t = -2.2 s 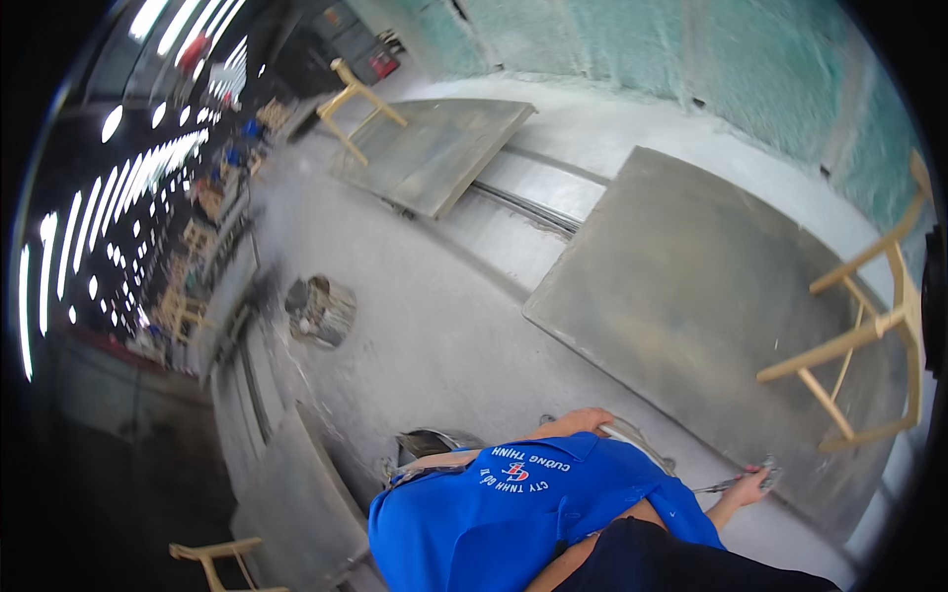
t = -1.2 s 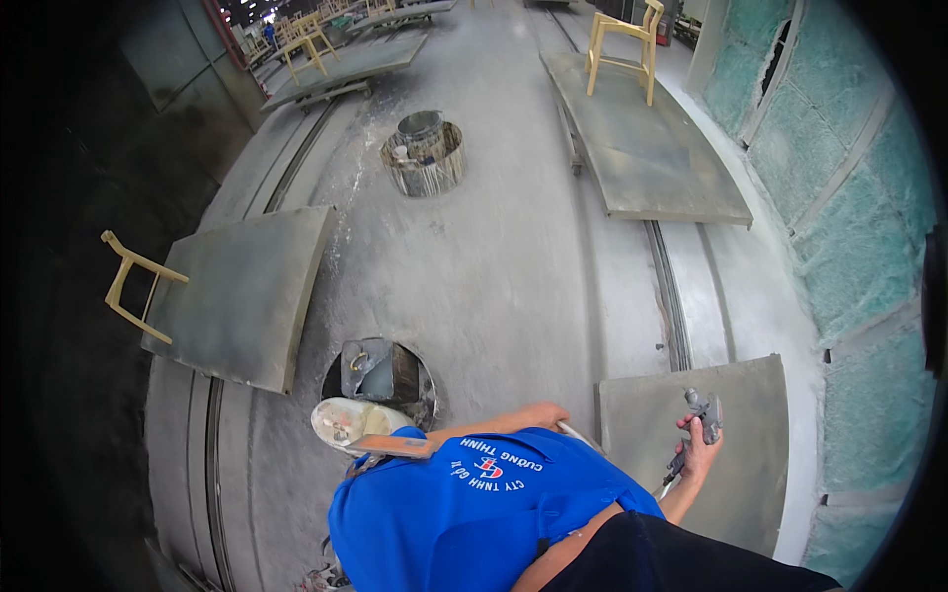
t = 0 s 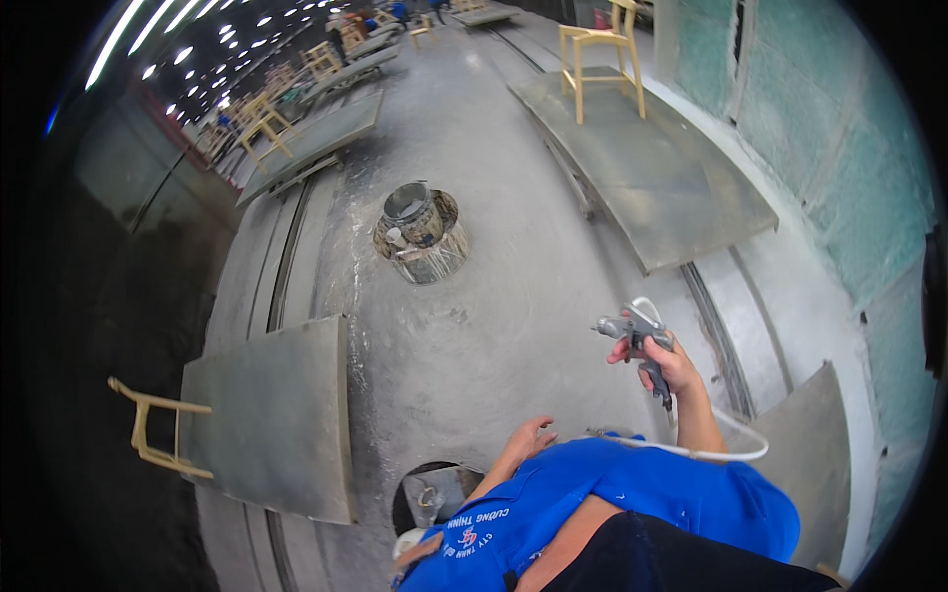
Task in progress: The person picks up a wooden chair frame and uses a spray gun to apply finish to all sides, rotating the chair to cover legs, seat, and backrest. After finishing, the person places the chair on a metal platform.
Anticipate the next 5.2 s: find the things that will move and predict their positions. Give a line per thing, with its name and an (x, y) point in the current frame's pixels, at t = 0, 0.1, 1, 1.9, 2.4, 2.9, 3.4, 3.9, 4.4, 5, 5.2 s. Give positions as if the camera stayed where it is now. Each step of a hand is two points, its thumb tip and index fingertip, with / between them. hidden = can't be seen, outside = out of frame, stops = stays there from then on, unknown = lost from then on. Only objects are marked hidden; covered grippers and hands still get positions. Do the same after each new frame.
light wooden chair frame: (600, 47) (600, 47) (600, 47) (600, 47) (600, 47) (600, 47) (600, 47) (635, 48) (660, 61) (643, 58) (640, 68)
silver spray gun: (634, 333) (614, 329) (560, 207) (520, 132) (570, 98) (602, 105) (576, 101) (577, 116) (577, 110) (569, 98) (571, 100)
white spray hose: (748, 444) (754, 411) (703, 245) (622, 160) (634, 132) (601, 130) (513, 129) (480, 123) (480, 119) (492, 92) (515, 90)
left hand: (556, 434)/(550, 419) (537, 430)/(532, 419) (483, 348)/(481, 352) (466, 222)/(465, 226) (518, 177)/(517, 181) (576, 58)/(577, 58) (630, 31)/(630, 27) (668, 43)/(668, 43) (692, 75)/(697, 75) (629, 57)/(633, 55) (611, 63)/(623, 60)
right hand: (647, 338)/(625, 315) (618, 337)/(599, 315) (554, 209)/(552, 201) (516, 132)/(519, 128) (565, 97)/(572, 95) (595, 101)/(608, 106) (572, 94)/(589, 101) (575, 110)/(591, 120) (575, 104)/(591, 114) (566, 95)/(582, 100) (566, 96)/(581, 102)

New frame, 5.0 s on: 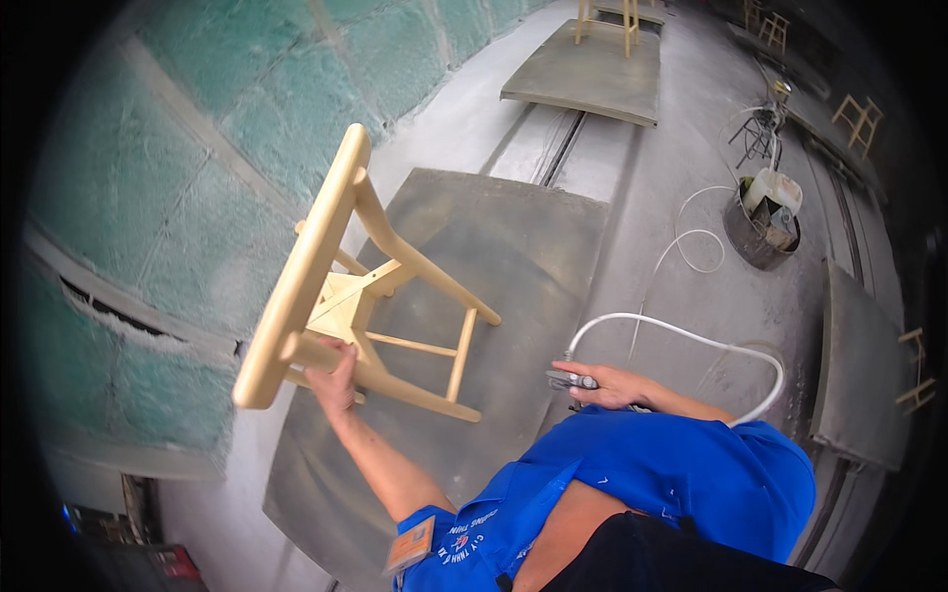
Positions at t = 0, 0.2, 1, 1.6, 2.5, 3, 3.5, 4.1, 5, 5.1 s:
light wooden chair frame: (360, 296) (353, 337) (391, 321) (319, 307) (289, 306) (294, 318) (290, 322) (303, 302) (311, 277) (312, 276)
silver spray gun: (572, 380) (559, 388) (606, 393) (581, 399) (511, 364) (376, 364) (360, 355) (399, 390) (429, 329) (427, 327)
white spray hose: (767, 357) (749, 308) (794, 311) (708, 289) (624, 313) (485, 381) (459, 392) (522, 356) (552, 339) (550, 339)
left hand: (351, 347)/(338, 343) (358, 416)/(328, 401) (455, 435)/(448, 436) (425, 415)/(409, 425) (362, 398)/(352, 407) (342, 385)/(338, 396) (343, 382)/(343, 393) (323, 366)/(327, 377) (313, 360)/(317, 372) (313, 360)/(318, 372)
right hand: (570, 392)/(552, 362) (561, 401)/(539, 378) (609, 405)/(587, 382) (587, 409)/(568, 389) (514, 376)/(496, 353) (371, 370)/(368, 352) (354, 356)/(356, 356) (399, 397)/(388, 376) (428, 334)/(427, 311) (426, 332)/(425, 310)

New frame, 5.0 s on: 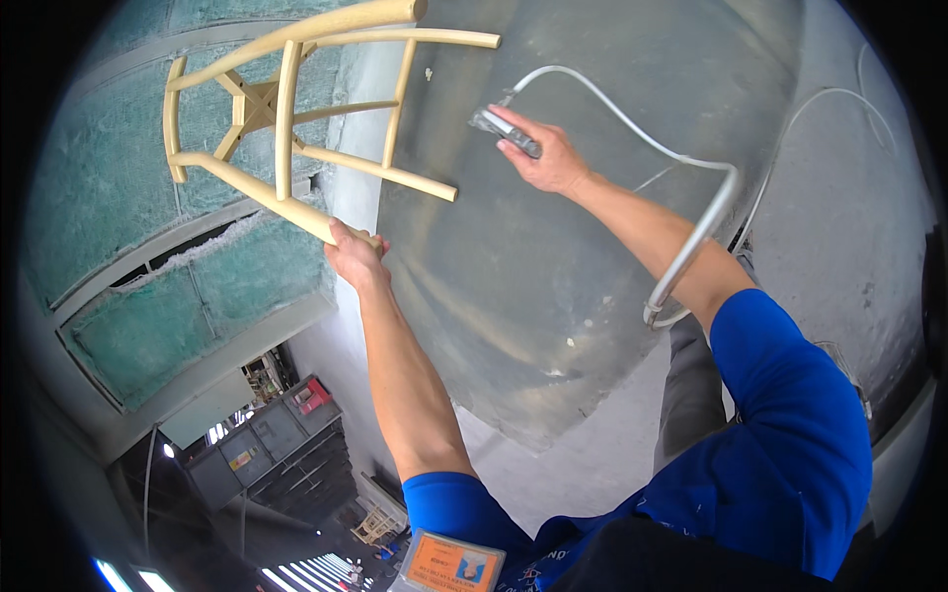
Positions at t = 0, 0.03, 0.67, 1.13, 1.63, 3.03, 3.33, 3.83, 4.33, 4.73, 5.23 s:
light wooden chair frame: (284, 111) (285, 109) (282, 104) (280, 97) (277, 97) (267, 88) (269, 88) (271, 72) (271, 85) stops
silver spray gun: (507, 130) (503, 127) (570, 102) (519, 115) (470, 140) (596, 141) (616, 101) outside outside outside outside
white spray hose: (730, 178) (726, 175) (722, 255) (717, 223) (816, 172) (794, 296) (810, 275) (674, 8) outside (802, 64) outside
left hand: (329, 222)/(346, 229) (330, 221)/(346, 229) (328, 212)/(343, 219) (320, 208)/(339, 215) (316, 205)/(341, 208) (313, 184)/(340, 184) (324, 185)/(347, 185) (356, 240)/(378, 237) (364, 257)/(388, 260) (358, 255)/(382, 260) (356, 261)/(378, 265)
right hand: (505, 138)/(498, 99) (501, 135)/(495, 97) (559, 108)/(569, 79) (507, 128)/(491, 120) (485, 164)/(440, 117) (583, 181)/(605, 122) (599, 116)/(606, 76) outside outside outside outside

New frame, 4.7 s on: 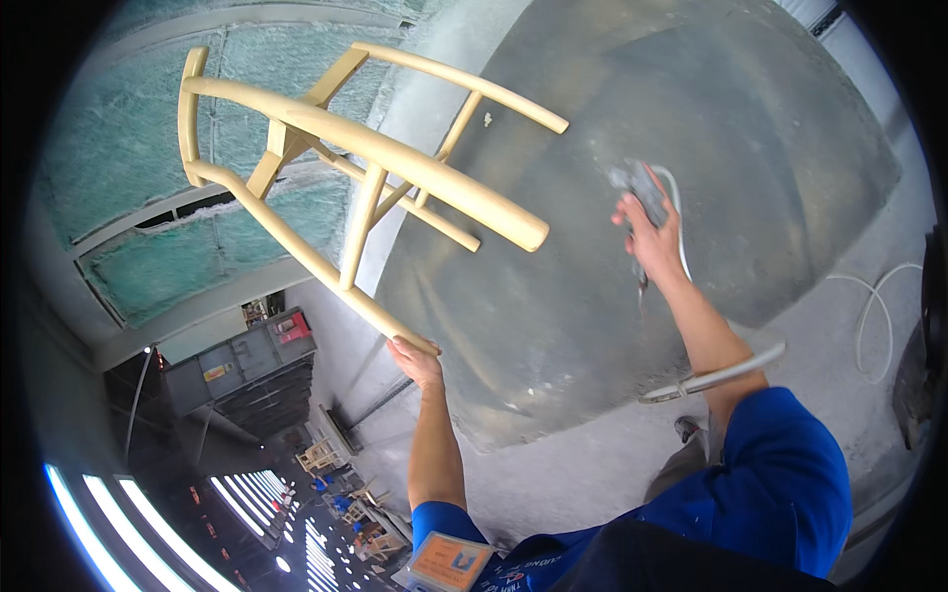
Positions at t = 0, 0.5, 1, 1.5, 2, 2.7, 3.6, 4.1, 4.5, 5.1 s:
light wooden chair frame: (329, 148) (327, 146) (328, 146) (334, 157) (335, 147) (310, 160) (289, 157) (295, 117) (288, 126) (284, 148)
silver spray gun: (640, 192) (443, 99) (434, 106) (441, 129) (516, 89) (308, 197) (237, 248) (157, 208) (155, 200) (167, 243)
white spray hose: (748, 364) (678, 139) (642, 144) (636, 124) (744, 200) (727, 237) (632, 478) (800, 587) outside (178, 24)
left hand: (390, 337)/(404, 334) (387, 339)/(401, 336) (395, 340)/(405, 330) (395, 340)/(409, 332) (398, 332)/(408, 323) (415, 291)/(409, 287) (464, 286)/(446, 283) (475, 289)/(460, 288) (473, 285)/(459, 285) (482, 268)/(466, 266)
right hand: (622, 194)/(634, 163) (441, 116)/(424, 89) (428, 120)/(423, 97) (422, 142)/(404, 120) (511, 110)/(496, 69) (319, 215)/(291, 185) (248, 264)/(215, 236) (172, 216)/(121, 208) (167, 212)/(133, 202) (178, 253)/(155, 244)

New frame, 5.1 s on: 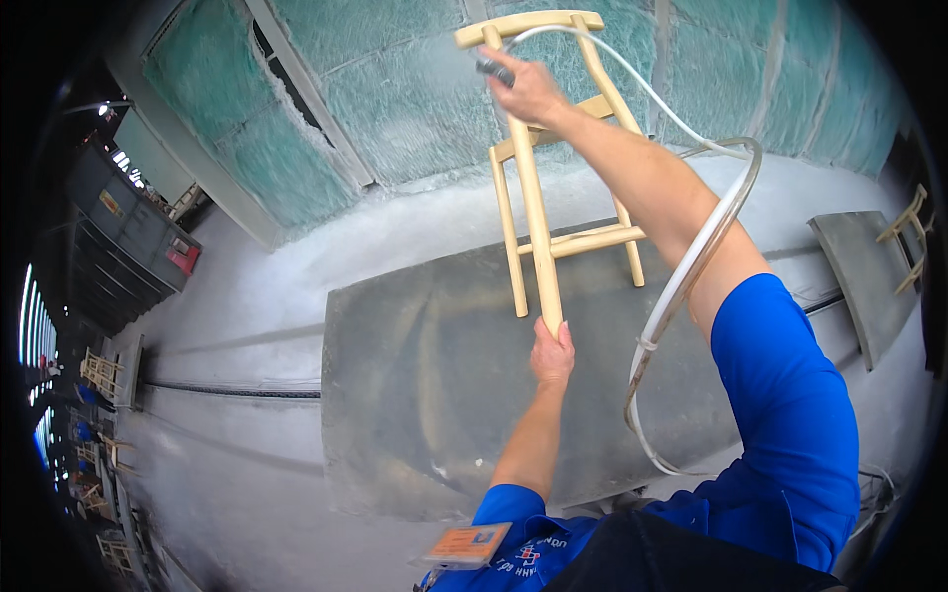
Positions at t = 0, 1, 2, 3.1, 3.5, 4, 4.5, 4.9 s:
light wooden chair frame: (541, 145) (627, 128) (608, 206) (617, 213) (640, 236) (609, 212) (606, 197) (603, 205)
silver spray gun: (495, 70) (736, 90) (761, 373) (773, 422) (752, 423) (667, 321) (642, 260) (643, 285)
white spray hose: (748, 166) (819, 274) (750, 465) (819, 528) (810, 510) (752, 434) (748, 409) (772, 399)
left hand: (564, 323)/(542, 317) (537, 329)/(519, 324) (546, 310)/(521, 306) (567, 379)/(548, 377) (571, 363)/(552, 367) (559, 289)/(540, 296) (571, 301)/(552, 306) (579, 316)/(560, 320)
right hand: (491, 83)/(482, 53) (733, 89)/(723, 90) (777, 364)/(758, 351) (784, 418)/(774, 404) (756, 424)/(753, 408) (659, 326)/(671, 304) (635, 270)/(646, 246) (634, 294)/(638, 264)

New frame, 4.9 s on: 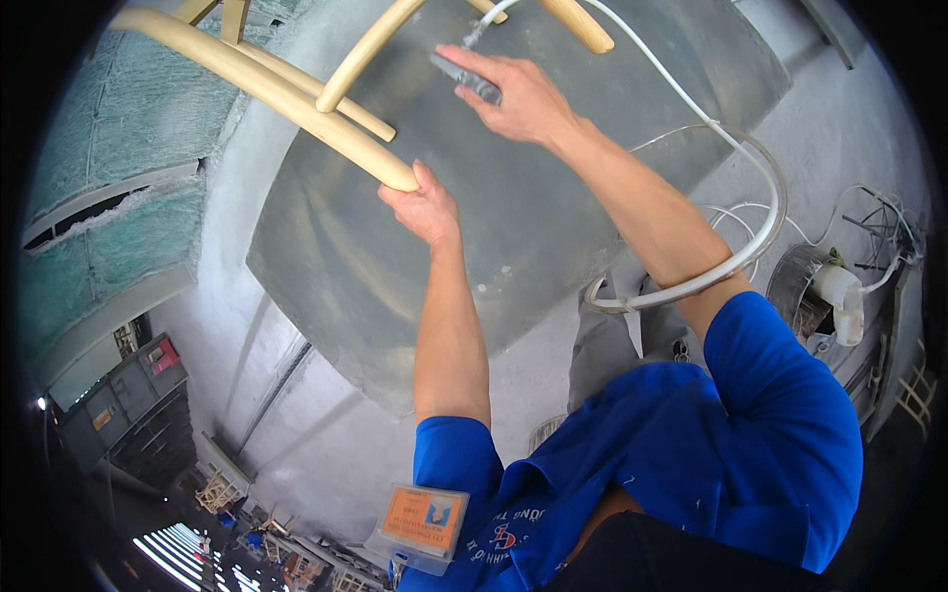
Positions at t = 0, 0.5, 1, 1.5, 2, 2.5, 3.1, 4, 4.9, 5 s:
light wooden chair frame: (281, 59) (303, 32) outside outside outside stops
silver spray gun: (467, 75) (401, 132) (665, 226) (802, 302) (826, 274) (847, 199) (822, 144) (746, 252) (803, 263) (851, 295)
white spray hose: (775, 200) (763, 189) (853, 280) (882, 352) (898, 361) (910, 300) (913, 247) (853, 303) hidden hidden
left hand: (417, 161)/(402, 178) (410, 143)/(391, 164) (429, 160)/(410, 177) (515, 195)/(489, 209) (573, 180)/(557, 190) unknown
right hand: (463, 96)/(438, 53) (429, 150)/(377, 118) (662, 246)/(643, 195) (797, 320)/(799, 280) (819, 299)/(821, 249) (844, 223)/(835, 170) (825, 167)/(805, 112) (737, 265)/(736, 228) (802, 285)/(789, 277) (836, 307)/(845, 325)

